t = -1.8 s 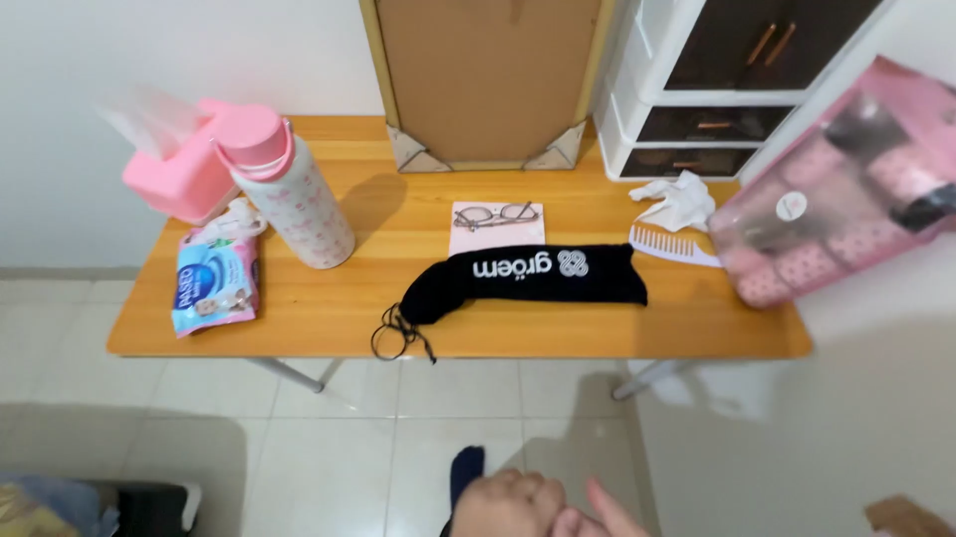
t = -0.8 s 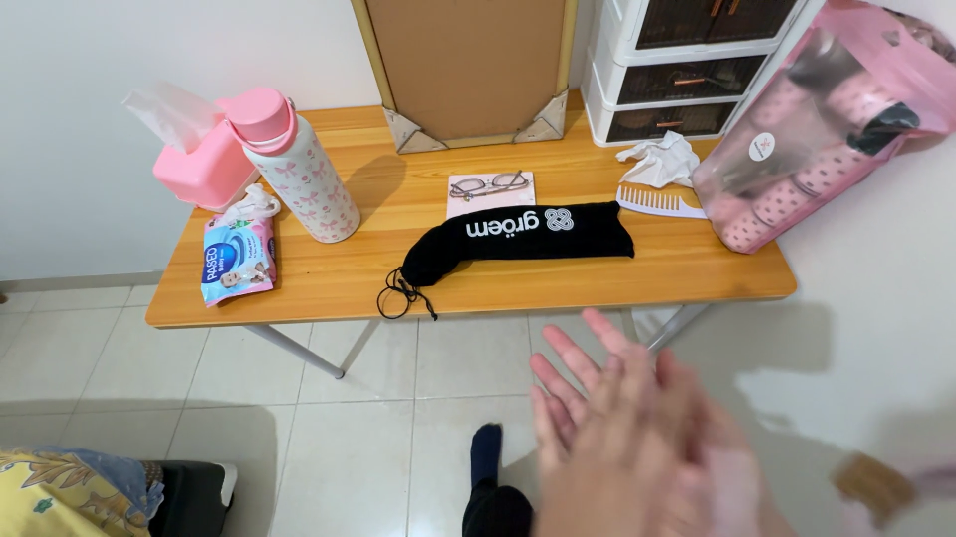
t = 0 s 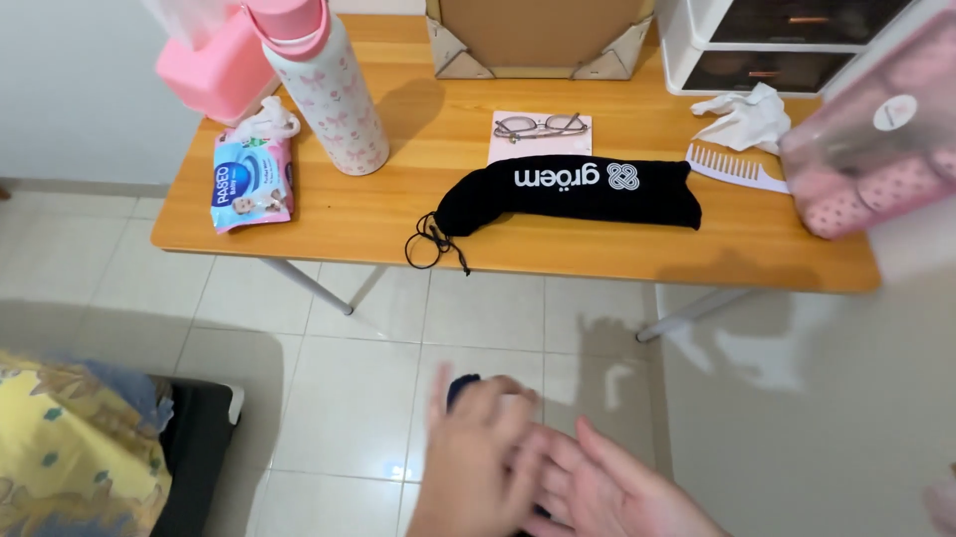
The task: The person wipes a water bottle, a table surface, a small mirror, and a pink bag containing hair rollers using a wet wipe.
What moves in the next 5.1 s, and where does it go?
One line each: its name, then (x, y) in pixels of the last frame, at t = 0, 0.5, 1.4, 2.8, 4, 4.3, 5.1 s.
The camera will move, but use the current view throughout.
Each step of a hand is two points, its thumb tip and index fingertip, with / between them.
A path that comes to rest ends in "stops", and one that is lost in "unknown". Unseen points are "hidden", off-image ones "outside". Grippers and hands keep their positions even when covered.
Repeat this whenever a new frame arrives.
white water bottle with pink lid: (329, 90) (329, 90) (329, 90) (329, 90) (399, 56) (401, 24) outside
crumpled white wet wipe: (264, 122) (264, 122) (264, 122) (313, 152) (323, 170) stops
black drawstring pouch: (571, 189) (571, 189) (625, 204) (617, 205) stops
left hand: (550, 454)/(537, 391) (445, 276)/(429, 219) (459, 237)/(464, 210) (321, 161)/(311, 150) (413, 176)/(385, 134) (385, 156)/(363, 133) outside
right hand: (584, 427)/(515, 428) (530, 203)/(543, 134) (620, 225)/(600, 177) (294, 66)/outside outside outside outside

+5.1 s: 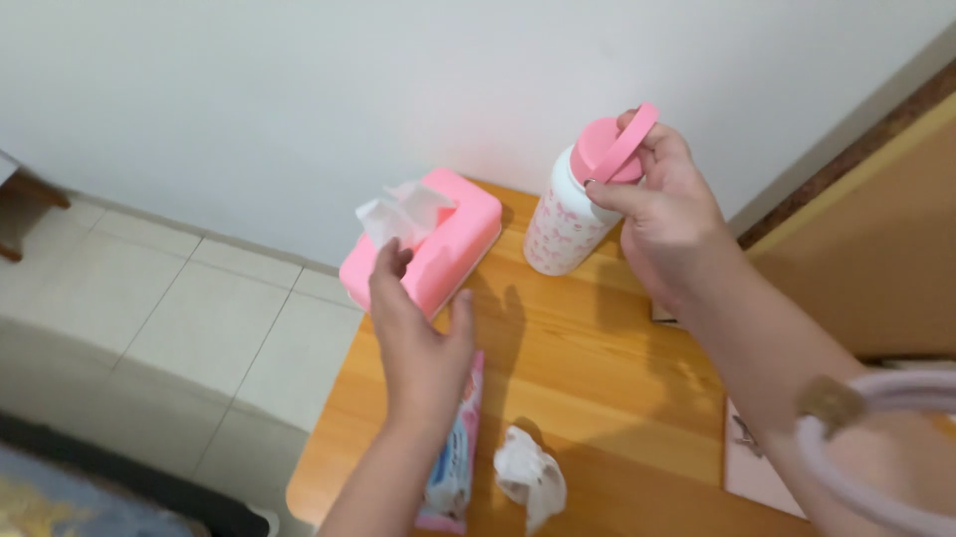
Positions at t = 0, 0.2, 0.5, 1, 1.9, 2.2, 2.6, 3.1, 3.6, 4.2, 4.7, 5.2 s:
white water bottle with pink lid: (580, 201) (566, 193) (573, 182) (573, 185) (580, 167) (545, 184) (565, 160) (557, 178) (557, 168) (537, 186) stops
pink tissue box: (426, 246) (426, 246) (426, 246) (426, 246) (426, 246) (426, 246) (426, 246) (426, 246) (426, 246) (426, 238) (374, 273) (435, 232)
crumpled white wet wipe: (529, 474) (529, 474) (529, 474) (529, 474) (528, 163) (542, 131) (543, 142) (578, 291) (501, 393) (501, 394) (548, 414) (547, 411)
left hand: (463, 290)/(395, 239) (532, 265)/(496, 183) (571, 199)/(568, 116) (575, 191)/(560, 104) (565, 198)/(557, 159) (557, 205)/(552, 147) (566, 194)/(547, 131) (563, 192)/(562, 109) (552, 191)/(570, 104) (423, 299)/(375, 213) (382, 328)/(305, 261) (462, 294)/(379, 227)
right hand: (595, 183)/(616, 118) (593, 150)/(601, 116) (594, 164)/(593, 149) (523, 338)/(537, 291) (532, 214)/(539, 151) (535, 191)/(558, 131) (539, 197)/(553, 145) (587, 306)/(586, 284) (502, 441)/(508, 383) (518, 445)/(509, 393) (565, 437)/(550, 409) (563, 441)/(548, 408)

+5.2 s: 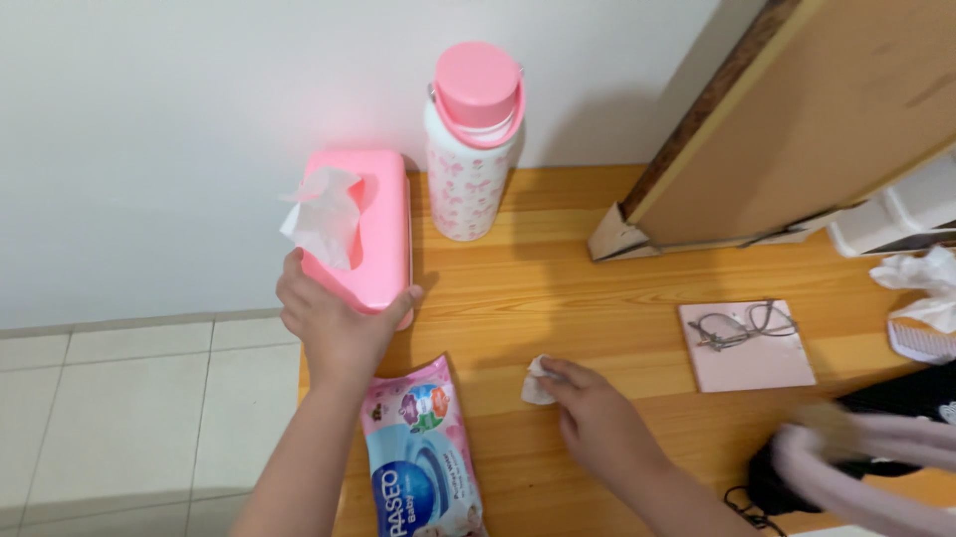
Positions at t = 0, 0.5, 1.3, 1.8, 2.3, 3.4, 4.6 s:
white water bottle with pink lid: (471, 152) (471, 152) (483, 128) (510, 122) (507, 122) (522, 165) (522, 165)
pink tissue box: (361, 236) (382, 244) (367, 217) (364, 177) (377, 178) (400, 187) (400, 187)
Paseo wet wipes pack: (421, 459) (421, 459) (421, 459) (421, 459) (421, 459) (421, 459) (415, 400)
crumpled white wet wipe: (539, 382) (549, 411) (535, 401) (535, 401) (535, 401) (535, 401) hidden
left hand: (416, 296)/(293, 252) (358, 337)/(353, 242) (388, 278)/(400, 223) (417, 225)/(407, 173) (431, 224)/(420, 173) (456, 304)/(453, 257) (467, 419)/(398, 332)
right hand: (566, 407)/(541, 380) (540, 411)/(547, 384) (479, 136)/(514, 72) (510, 126)/(547, 67) (501, 123)/(536, 63) (510, 189)/(593, 100) (485, 529)/(470, 471)

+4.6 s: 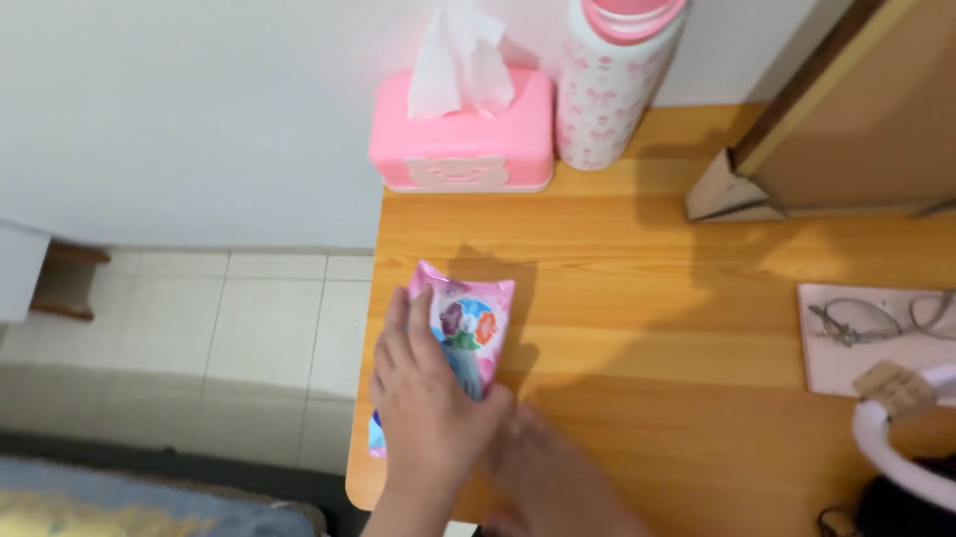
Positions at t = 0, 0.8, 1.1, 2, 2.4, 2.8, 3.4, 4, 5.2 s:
Paseo wet wipes pack: (445, 358) (382, 321) (367, 310) (340, 289) (387, 319) (425, 343) (424, 435) (400, 517) (449, 401)
crumpled white wet wipe: hidden hidden (623, 250) (424, 204) (516, 220) (701, 272) (744, 410) (723, 475) (692, 359)
left hand: (494, 387)/(420, 287) (416, 347)/(349, 253) (396, 336)/(334, 243) (359, 316)/(287, 234) (403, 352)/(355, 264) (440, 386)/(417, 288) (460, 480)/(410, 384) outside/(373, 479) (481, 451)/(412, 357)
right hand: (515, 496)/(507, 435) (431, 478)/(403, 433) (582, 294)/(622, 247) (390, 263)/(409, 204) (492, 265)/(511, 216) (635, 295)/(691, 267) (680, 445)/(740, 402) (643, 501)/(695, 465) (495, 525)/(501, 460)

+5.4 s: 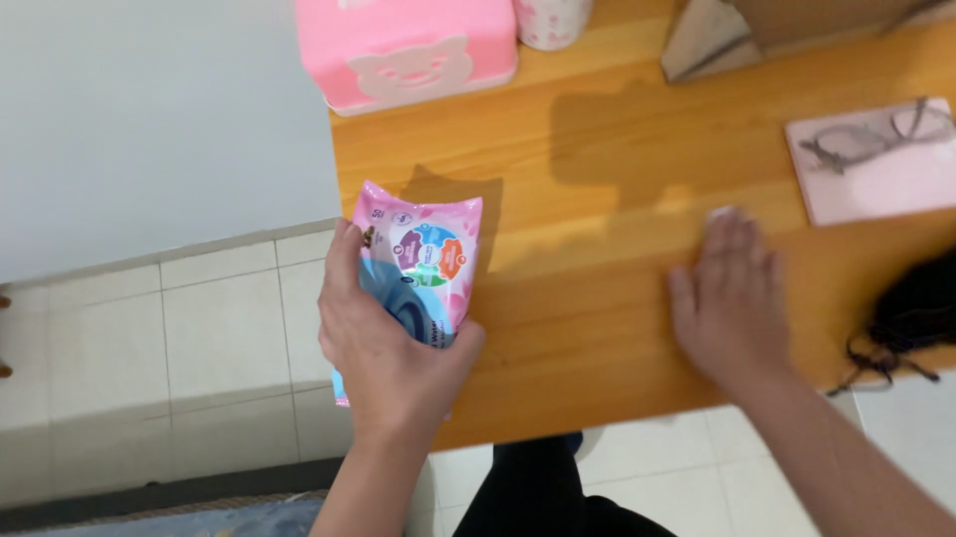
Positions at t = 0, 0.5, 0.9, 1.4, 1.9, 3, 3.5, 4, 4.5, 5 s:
Paseo wet wipes pack: (408, 295) (322, 201) (418, 157) (470, 166) stops
crumpled white wet wipe: (723, 216) (566, 312) (457, 379) (678, 247) hidden (717, 368) (712, 292) hidden hidden hidden
thin-framed eyeglasses: (875, 137) (875, 137) (875, 137) (875, 137) (875, 137) (754, 234) (647, 227) outside hidden hidden
left hand: (463, 321)/(349, 226) (391, 257)/(291, 151) (442, 226)/(453, 115) (598, 254)/(614, 200) (848, 230)/(853, 168) (762, 263)/(756, 252) (667, 237)/(649, 254) outside unknown
right hand: (667, 271)/(715, 216) (418, 223)/(423, 162) (486, 425)/(451, 357) (653, 291)/(687, 231) (776, 391)/(776, 324) (821, 427)/(791, 369) (772, 331)/(757, 272) outside unknown

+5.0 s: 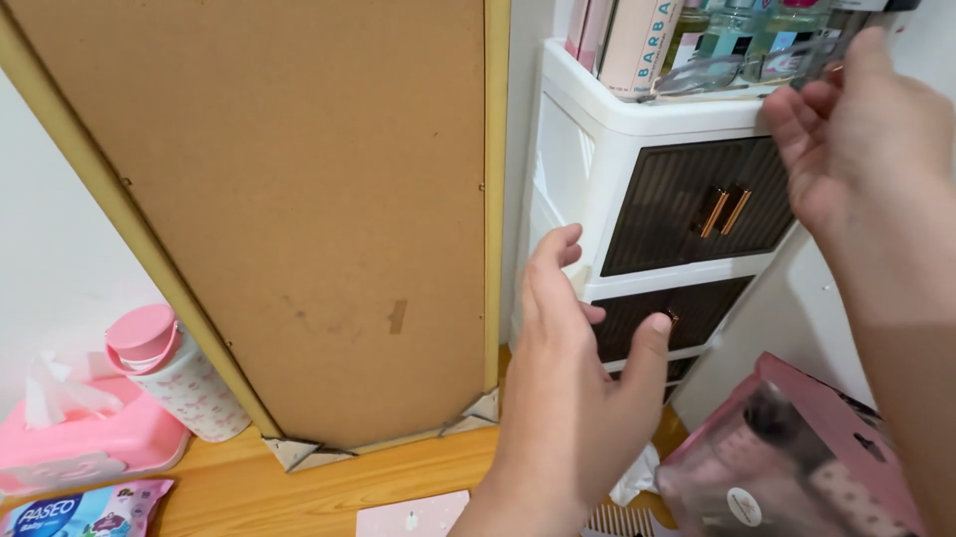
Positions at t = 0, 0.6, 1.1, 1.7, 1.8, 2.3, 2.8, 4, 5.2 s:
small pink folding mirror: (412, 518) (412, 518) (412, 518) (412, 518) (412, 518) (412, 518) (456, 505) outside outside
left hand: (663, 322)/(566, 231) (674, 384)/(584, 290) outside/(668, 511) (420, 530)/(459, 514) outside/(486, 512) outside/(476, 534) outside/(423, 467) outside outside
right hand: (878, 35)/(831, 72) (850, 57)/(825, 58) (539, 491)/(479, 485) outside/(474, 531) outside/(494, 526) outside outside outside outside

